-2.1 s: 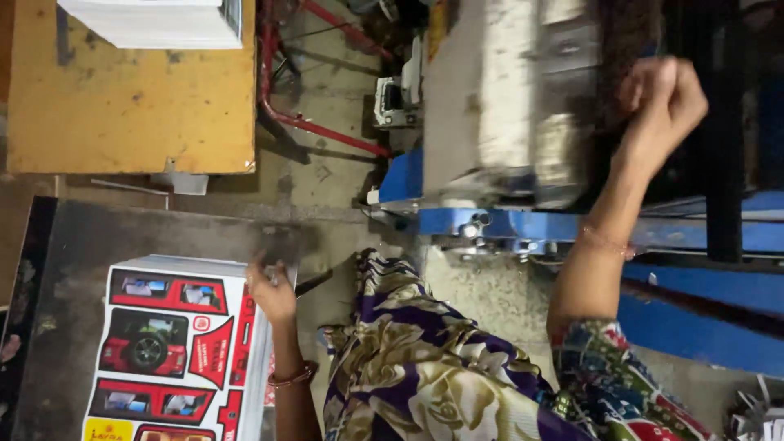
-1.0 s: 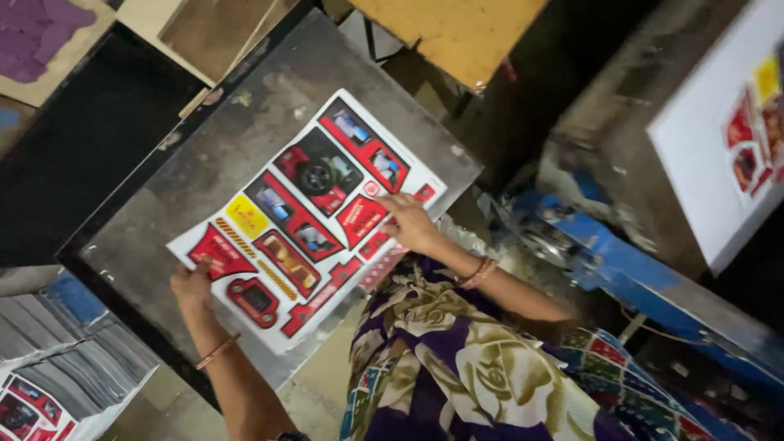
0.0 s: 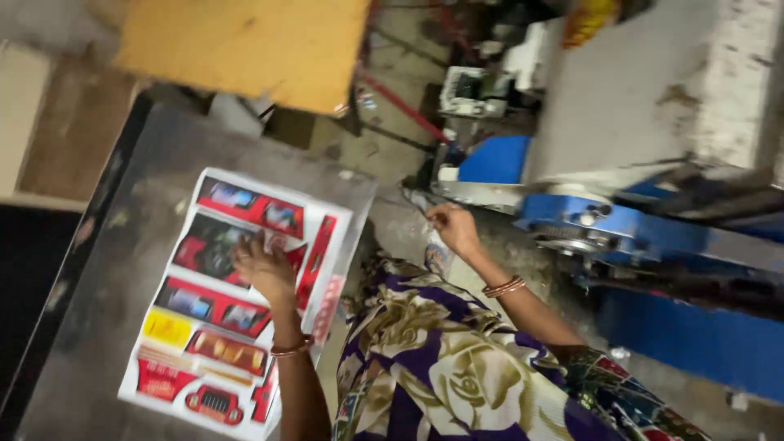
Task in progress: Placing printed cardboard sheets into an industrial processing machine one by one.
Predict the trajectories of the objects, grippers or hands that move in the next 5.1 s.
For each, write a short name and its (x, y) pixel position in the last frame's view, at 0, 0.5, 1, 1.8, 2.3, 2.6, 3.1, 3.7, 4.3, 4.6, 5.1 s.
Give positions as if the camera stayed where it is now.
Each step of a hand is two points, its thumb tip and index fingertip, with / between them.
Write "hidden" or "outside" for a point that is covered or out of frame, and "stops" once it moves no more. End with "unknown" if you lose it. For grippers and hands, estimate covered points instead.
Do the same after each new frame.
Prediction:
red jeep printed sheet: (612, 50) (612, 50) (380, 121) (258, 302) (245, 303) (245, 303) (245, 303) hidden hidden hidden hidden
red jeep printed sheet: hidden hidden (525, 7) hidden hidden hidden (635, 38) (248, 287) (248, 332) (259, 321) (260, 325)
left hand: (271, 248)/(256, 237) (372, 202)/(367, 187) (308, 203)/(312, 199) (152, 369)/(142, 363) (175, 321)/(156, 328) (334, 224)/(320, 213) (425, 195)/(419, 182) (178, 365)/(164, 364) (152, 402)/(136, 397) (158, 394)/(158, 393) (253, 319)/(239, 313)
right hand: (437, 221)/(432, 211) (726, 32)/(702, 45) (358, 211)/(357, 188) (352, 259)/(328, 214) (383, 243)/(379, 212) (548, 173)/(544, 170) (570, 78)/(595, 71) (336, 275)/(326, 258) (362, 287)/(326, 240) (364, 274)/(349, 243) (606, 180)/(603, 181)

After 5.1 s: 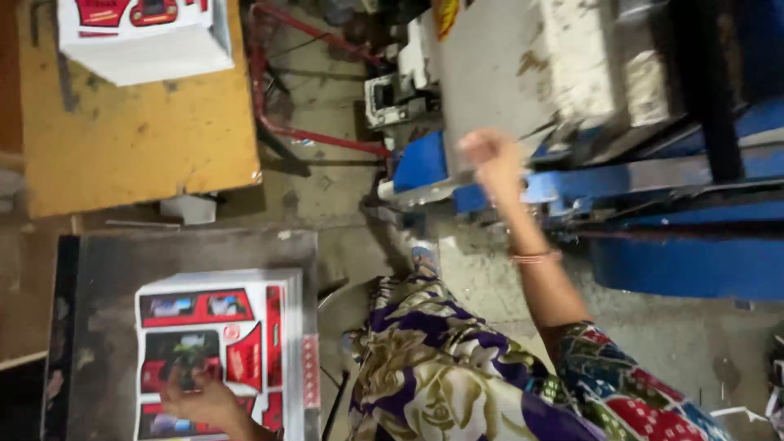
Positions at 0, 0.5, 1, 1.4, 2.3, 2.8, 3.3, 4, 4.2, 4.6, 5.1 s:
red jeep printed sheet: hidden (487, 15) (231, 293) (202, 422) (209, 400) (209, 400) (209, 400) hidden hidden hidden hidden
red jeep printed sheet: hidden hidden (366, 66) (366, 66) hidden hidden (313, 175) outside (202, 440) (228, 414) (232, 413)
left hand: (196, 375)/(180, 374) (350, 226)/(340, 208) (192, 381)/(181, 390) outside (189, 391)/(170, 395) (324, 247)/(312, 234) (280, 268)/(286, 268) outside outside outside (310, 280)/(298, 269)
right hand: (469, 150)/(466, 151) (455, 66)/(464, 50) (289, 296)/(277, 280) (274, 375)/(240, 355) (364, 265)/(358, 251) (609, 6)/(601, 11) (315, 288)/(303, 251) (297, 369)/(258, 330) (319, 315)/(289, 278) (329, 312)/(311, 277) (594, 118)/(586, 137)

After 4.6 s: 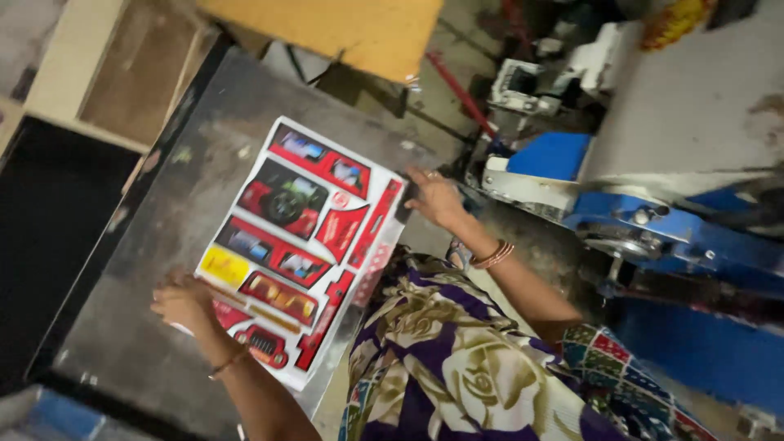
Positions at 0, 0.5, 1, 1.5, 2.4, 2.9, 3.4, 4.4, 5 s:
red jeep printed sheet: (292, 251) (348, 225) (348, 225) hidden hidden hidden hidden hidden hidden
red jeep printed sheet: hidden hidden (616, 39) (282, 245) (296, 263) (305, 259) (305, 259) hidden hidden
red jeep printed sheet: hidden hidden hidden (654, 22) hidden hidden (669, 48) (326, 257) (326, 257)
left hand: (192, 271)/(185, 270) (415, 169)/(411, 153) (464, 160)/(461, 148) (198, 310)/(191, 306) (187, 295)/(178, 300) (407, 196)/(399, 182) (512, 164)/(507, 151) (183, 342)/(171, 349) (217, 306)/(191, 313)
right hand: (413, 208)/(414, 168) (779, 126)/(756, 143) (510, 119)/(532, 96) (374, 251)/(359, 228) (407, 224)/(404, 181) (719, 162)/(707, 172) (583, 102)/(623, 82) (498, 377)/(480, 375) (554, 372)/(537, 355)

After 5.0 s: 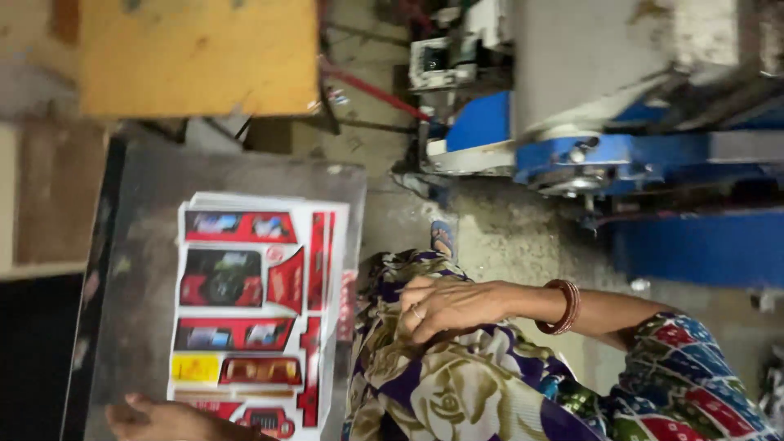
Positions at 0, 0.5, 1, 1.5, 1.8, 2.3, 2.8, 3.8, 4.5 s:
red jeep printed sheet: hidden hidden (412, 68) (195, 365) (209, 356) (219, 346) (222, 351) (222, 351) hidden
red jeep printed sheet: hidden hidden outside outside hidden hidden hidden (234, 269) (241, 355)
left hand: (131, 396)/(113, 410) (290, 211)/(270, 201) (373, 173)/(366, 166) outside/(158, 440) (160, 434)/outside (148, 409)/(148, 405) (259, 276)/(242, 266) (193, 338)/(185, 346) (171, 415)/(171, 408)
right hand: (445, 357)/(429, 345) outside (377, 176)/(383, 130) (283, 310)/(263, 288) (305, 292)/(251, 247) (315, 257)/(298, 230) (524, 132)/(522, 141) (321, 262)/(310, 244) (347, 262)/(324, 227)

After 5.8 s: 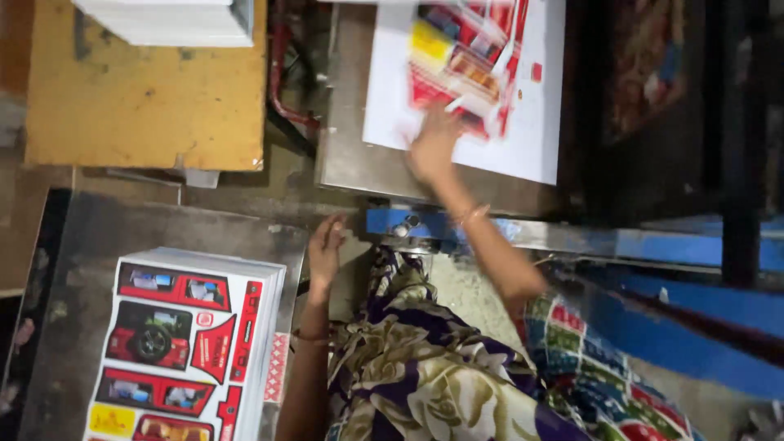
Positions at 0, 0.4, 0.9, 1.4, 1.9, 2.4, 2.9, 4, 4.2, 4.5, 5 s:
red jeep printed sheet: (463, 61) (204, 267) (167, 434) (198, 396) (184, 395) (184, 395) (184, 395) hidden hidden hidden hidden
red jeep printed sheet: hidden (388, 95) hidden hidden hidden (512, 60) (211, 303) (215, 377) (194, 407) stops
red jeep printed sheet: hidden hidden hidden hidden hidden hidden (394, 123) hidden hidden hidden (431, 124)
left hand: (332, 220)/(336, 210) (164, 335)/(164, 329) outside outside/(128, 440) (249, 311)/(234, 302) (347, 248)/(346, 232) (163, 363)/(156, 370) outside (187, 373)/(166, 371) (278, 298)/(263, 288) (362, 253)/(360, 240)
right hand: (406, 127)/(440, 102) (262, 309)/(256, 279) (269, 362)/(233, 324) (302, 304)/(280, 279) (479, 214)/(470, 217) (475, 107)/(493, 92) (271, 314)/(264, 300) (295, 326)/(278, 298) (357, 299)/(353, 287) (615, 192)/(593, 198) (373, 211)/(394, 173)

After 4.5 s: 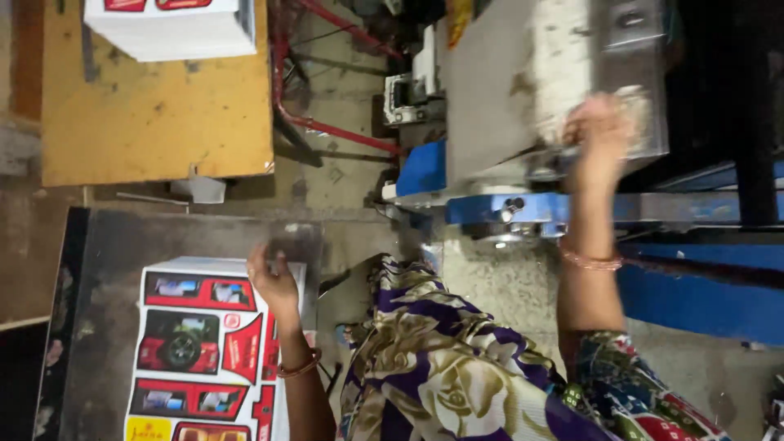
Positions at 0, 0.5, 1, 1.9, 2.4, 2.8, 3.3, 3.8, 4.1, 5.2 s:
red jeep printed sheet: hidden (414, 65) (183, 370) (226, 373) (213, 363) (213, 363) (213, 363) hidden hidden hidden
red jeep printed sheet: hidden hidden (424, 59) hidden hidden (544, 22) (245, 271) (205, 423) (223, 392) (236, 367)
red jeep printed sheet: hidden hidden hidden hidden hidden hidden (422, 70) hidden hidden (577, 38)
left hand: (280, 254)/(266, 245) (359, 211)/(356, 200) outside outside (274, 272)/(256, 263) (366, 222)/(365, 209) (205, 347)/(194, 356) outside outside (381, 231)/(374, 218)
right hand: (584, 109)/(566, 120) (367, 163)/(385, 126) (278, 337)/(259, 317) (319, 290)/(302, 258) (607, 121)/(581, 126) (512, 80)/(523, 58) (310, 298)/(297, 281) (317, 336)/(276, 306) (329, 295)/(308, 258) (588, 39)/(592, 34)

